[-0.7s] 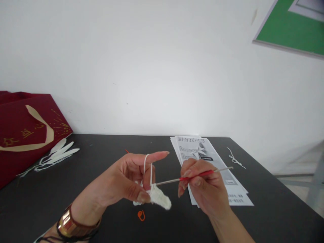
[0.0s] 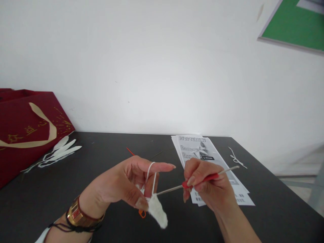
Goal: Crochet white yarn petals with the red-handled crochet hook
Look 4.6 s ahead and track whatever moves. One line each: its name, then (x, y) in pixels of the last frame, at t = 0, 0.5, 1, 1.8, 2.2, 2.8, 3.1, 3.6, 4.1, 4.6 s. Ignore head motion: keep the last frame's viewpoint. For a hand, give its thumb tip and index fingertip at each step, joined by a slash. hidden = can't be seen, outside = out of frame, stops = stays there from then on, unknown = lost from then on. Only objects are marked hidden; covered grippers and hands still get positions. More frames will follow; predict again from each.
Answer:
red-handled crochet hook: (199, 181) (198, 178) (198, 177) (194, 171) (186, 165) (186, 164) (186, 163) (191, 163) (190, 165) (188, 166)
white crocheted petal: (157, 211) (162, 193) (157, 200) (157, 202) (164, 169) (166, 167) (169, 172) (171, 173) (172, 177) (170, 177)
white yarn bundle: (145, 193) (145, 193) (145, 193) (145, 193) (145, 193) (145, 193) (150, 203) (152, 201) (155, 204) (155, 204)
left hand: (147, 212)/(170, 169) (166, 203)/(178, 162) (162, 207)/(173, 156) (162, 206)/(175, 162) (173, 170)/(163, 141) (172, 165)/(168, 145) (171, 166)/(169, 147) (171, 167)/(173, 162) (171, 174)/(172, 150) (169, 172)/(171, 152)
right hand: (197, 187)/(194, 185) (195, 182)/(193, 180) (196, 180)/(194, 178) (194, 168)/(190, 171) (183, 160)/(180, 160) (171, 167)/(172, 162) (173, 167)/(174, 162) (180, 167)/(179, 163) (178, 173)/(179, 167) (177, 172)/(177, 167)

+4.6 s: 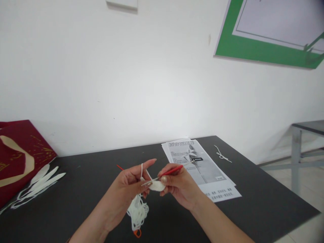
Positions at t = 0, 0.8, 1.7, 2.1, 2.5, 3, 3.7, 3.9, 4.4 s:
red-handled crochet hook: (171, 171) (173, 170) (173, 174) (174, 181) (172, 182) (178, 187) (175, 174) (174, 173) (171, 174)
white crocheted petal: (156, 186) (157, 178) (156, 184) (156, 185) (153, 188) (158, 186) (157, 184) (160, 184) (157, 181)
white yarn bundle: (138, 212) (138, 212) (138, 212) (141, 208) hidden hidden (152, 216) (148, 215) (148, 215)
left hand: (154, 180)/(156, 161) (157, 174)/(148, 153) (157, 182)/(153, 153) (153, 180)/(152, 157) (148, 189)/(152, 171) (146, 193)/(157, 179) (160, 185)/(154, 160) (156, 180)/(153, 162) (155, 176)/(154, 160)
right hand: (161, 179)/(162, 174) (159, 176)/(162, 171) (160, 182)/(164, 175) (157, 190)/(160, 181) (157, 195)/(159, 184) (159, 206)/(162, 191) (161, 183)/(166, 175) (161, 181)/(165, 174) (159, 184)/(162, 176)

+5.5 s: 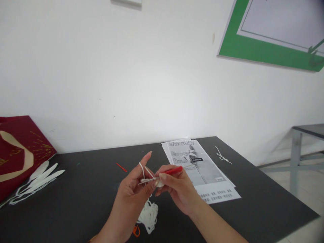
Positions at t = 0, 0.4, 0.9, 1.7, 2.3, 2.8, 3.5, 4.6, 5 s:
red-handled crochet hook: (170, 172) (167, 171) (167, 170) (168, 165) (161, 185) (168, 164) (178, 163) (168, 166) (172, 164)
white crocheted petal: (157, 182) (160, 182) (158, 181) (153, 174) (150, 172) (153, 176) (158, 185) (151, 175) (158, 186)
white yarn bundle: (148, 215) (148, 215) (148, 215) (148, 215) (147, 200) stops
left hand: (157, 176)/(150, 154) (156, 176)/(145, 151) (158, 174)/(145, 152) (153, 171)/(139, 152) (151, 170)/(141, 156) (151, 171)/(139, 150) (157, 179)/(146, 155) (153, 172)/(132, 150) (159, 179)/(143, 154)
right hand: (160, 174)/(158, 175) (162, 172)/(161, 166) (163, 167)/(161, 169) (168, 160)/(163, 163) (159, 191)/(150, 184) (171, 161)/(167, 160) (179, 160)/(177, 164) (167, 163)/(163, 163) (174, 158)/(170, 162)

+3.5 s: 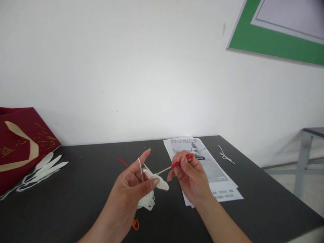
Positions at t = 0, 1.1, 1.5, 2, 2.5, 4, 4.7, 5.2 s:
red-handled crochet hook: (180, 161) (169, 163) (174, 161) (183, 162) (185, 163) (174, 161) (167, 168) (171, 171)
white crocheted petal: (158, 182) (152, 171) (159, 183) (160, 187) (160, 186) (160, 185) (157, 177) (160, 185)
left hand: (158, 175)/(147, 151) (154, 168)/(134, 145) (160, 175)/(145, 150) (161, 178)/(148, 151) (163, 177)/(148, 151) (159, 178)/(148, 151) (158, 170)/(145, 147) (158, 180)/(156, 151)
right hand: (182, 157)/(179, 161) (169, 160)/(165, 160) (176, 155)/(172, 159) (184, 156)/(181, 162) (186, 159)/(183, 165) (177, 153)/(172, 160) (160, 171)/(161, 167) (163, 178)/(165, 172)

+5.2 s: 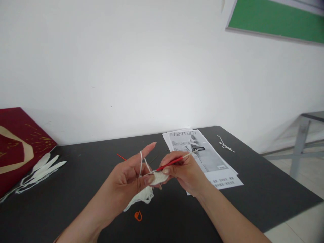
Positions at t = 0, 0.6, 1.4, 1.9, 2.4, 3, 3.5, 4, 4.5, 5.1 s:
red-handled crochet hook: (170, 163) (168, 163) (172, 161) (175, 165) (188, 167) (194, 170) (197, 175) (197, 189) (193, 181) (190, 181)
white crocheted petal: (158, 178) (158, 179) (149, 188) (146, 200) (144, 204) (143, 197) (143, 188) (142, 178) (143, 172) (145, 165)
white yarn bundle: (142, 196) (147, 194) (152, 194) (154, 207) (154, 210) (153, 205) (150, 199) (147, 195) (146, 192) (142, 191)
left hand: (156, 173)/(153, 144) (157, 175)/(154, 145) (150, 177)/(146, 140) (141, 189)/(147, 145) (139, 194)/(150, 147) (137, 186)/(148, 143) (139, 179)/(145, 139) (140, 172)/(141, 138) (140, 164)/(140, 137) (143, 161)/(144, 140)
right hand: (162, 170)/(164, 165) (161, 169)/(162, 166) (173, 157)/(169, 160) (177, 158)/(174, 166) (188, 165)/(186, 168) (191, 173)/(188, 173) (189, 175)/(184, 176) (182, 191)/(177, 184) (180, 180)/(174, 177) (181, 180)/(174, 176)

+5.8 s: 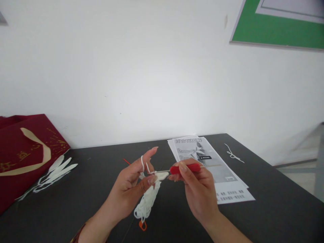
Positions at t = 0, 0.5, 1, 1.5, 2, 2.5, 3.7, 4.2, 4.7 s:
red-handled crochet hook: (183, 169) (175, 167) (173, 172) (171, 175) (170, 173) (175, 177) (190, 183) (196, 193) (184, 175)
white crocheted petal: (159, 176) (156, 175) (157, 179) (151, 181) (147, 185) (145, 201) (145, 205) (146, 199) (146, 202)
white yarn bundle: (147, 201) (147, 201) (147, 201) (147, 201) (147, 201) (149, 214) (146, 217) stops
left hand: (154, 173)/(156, 149) (153, 175)/(151, 148) (159, 176)/(158, 149) (152, 178)/(148, 146) (147, 181)/(148, 144) (138, 199)/(152, 151) (138, 200)/(154, 152) (142, 194)/(153, 150) (140, 199)/(153, 150)
right hand: (180, 165)/(176, 170) (170, 168)/(169, 168) (164, 174)/(163, 170) (163, 176)/(161, 175) (168, 171)/(163, 170) (177, 173)/(174, 177) (190, 184)/(187, 185) (191, 195)/(184, 194) (182, 169)/(182, 175)

